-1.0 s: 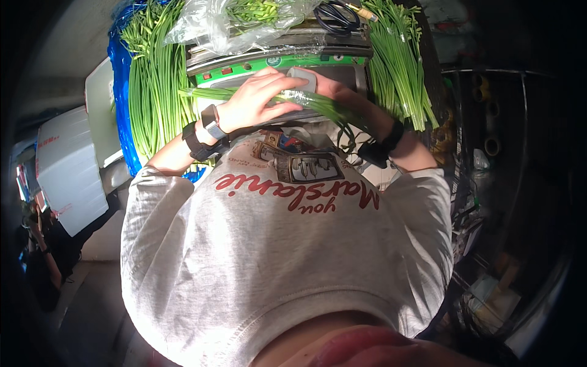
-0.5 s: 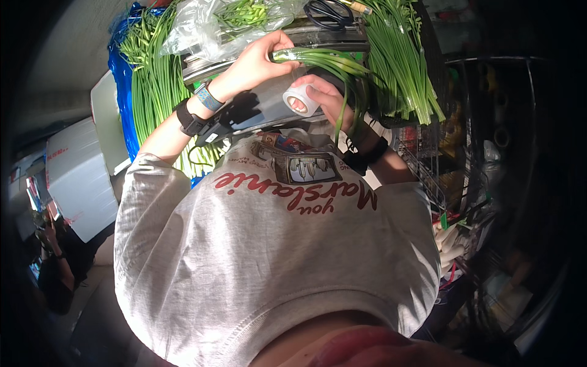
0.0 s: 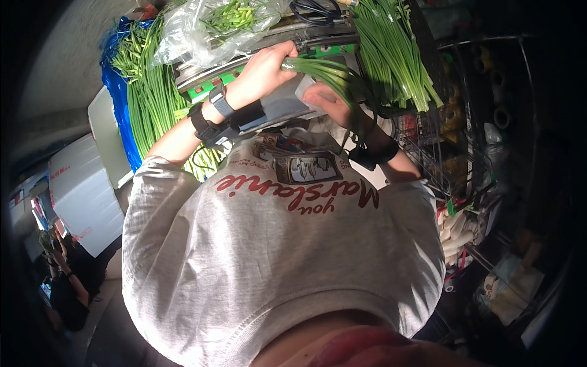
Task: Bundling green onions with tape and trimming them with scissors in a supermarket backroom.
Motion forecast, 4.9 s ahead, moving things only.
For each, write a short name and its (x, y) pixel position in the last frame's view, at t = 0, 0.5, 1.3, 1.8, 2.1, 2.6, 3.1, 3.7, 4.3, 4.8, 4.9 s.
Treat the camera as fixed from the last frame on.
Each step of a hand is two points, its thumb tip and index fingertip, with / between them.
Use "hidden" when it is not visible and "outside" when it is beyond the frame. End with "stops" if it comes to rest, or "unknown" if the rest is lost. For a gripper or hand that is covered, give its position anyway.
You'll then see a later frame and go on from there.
taped bunch of green stalks: (310, 67) (258, 29) outside hidden outside outside outside outside outside outside outside
white tape roll: (309, 92) (312, 34) outside outside outside outside outside outside hidden hidden hidden
dark-handled scissors: (314, 9) (314, 9) (314, 9) (304, 0) outside (351, 23) (325, 41) (299, 50) (291, 44) (287, 42) (285, 40)
left hand: (293, 71)/(293, 55) (244, 49)/(245, 35) unknown
right hand: (310, 96)/(306, 99) (364, 60)/(360, 61) outside outside outside outside outside/(302, 4) (312, 3)/(293, 13) outside/(276, 8) outside/(269, 10) outside/(268, 9)

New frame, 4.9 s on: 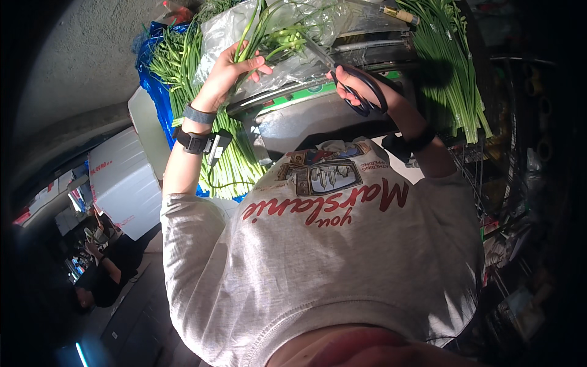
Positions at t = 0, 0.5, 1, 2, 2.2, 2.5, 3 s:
dark-handled scissors: (341, 75) (336, 76) (342, 76) (335, 76) (337, 76) (338, 71) (353, 68)
left hand: (262, 57)/(261, 52) (259, 55)/(257, 49) (250, 46)/(255, 44) (262, 53)/(266, 54) (264, 54)/(266, 57) (261, 52)/(264, 54) (251, 48)/(256, 44)
right hand: (335, 68)/(327, 81) (327, 71)/(329, 86) (336, 65)/(329, 80) (325, 75)/(334, 88) (325, 74)/(330, 86) (325, 68)/(332, 83) (348, 65)/(342, 78)

